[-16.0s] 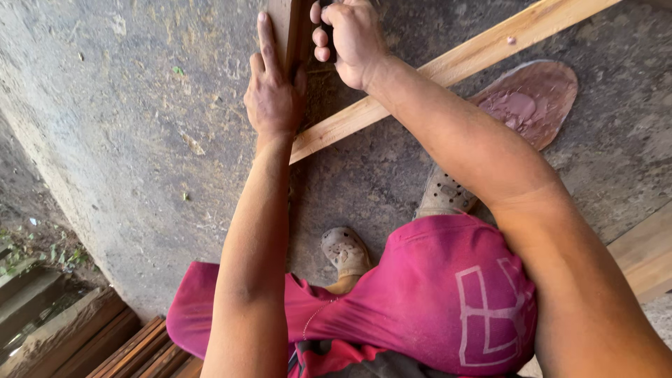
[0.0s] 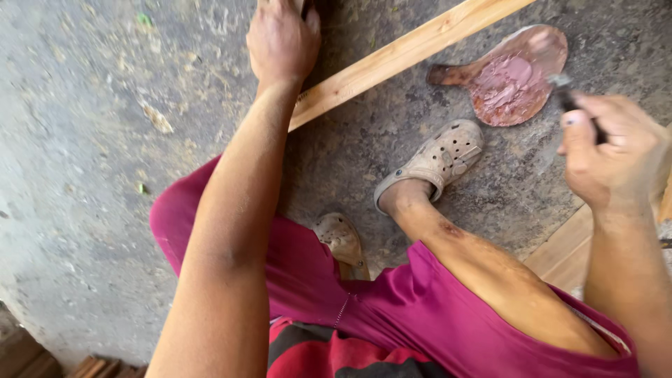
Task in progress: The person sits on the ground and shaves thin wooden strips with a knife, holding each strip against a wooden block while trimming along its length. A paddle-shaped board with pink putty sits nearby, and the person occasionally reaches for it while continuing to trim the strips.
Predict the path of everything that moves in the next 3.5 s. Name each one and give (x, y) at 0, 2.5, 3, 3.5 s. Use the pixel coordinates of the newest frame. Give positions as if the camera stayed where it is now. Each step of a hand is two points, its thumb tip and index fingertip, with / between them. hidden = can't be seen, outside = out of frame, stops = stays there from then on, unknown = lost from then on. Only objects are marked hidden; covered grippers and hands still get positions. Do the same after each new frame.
left hand: (309, 12)/(286, 0) (312, 20)/outside stops

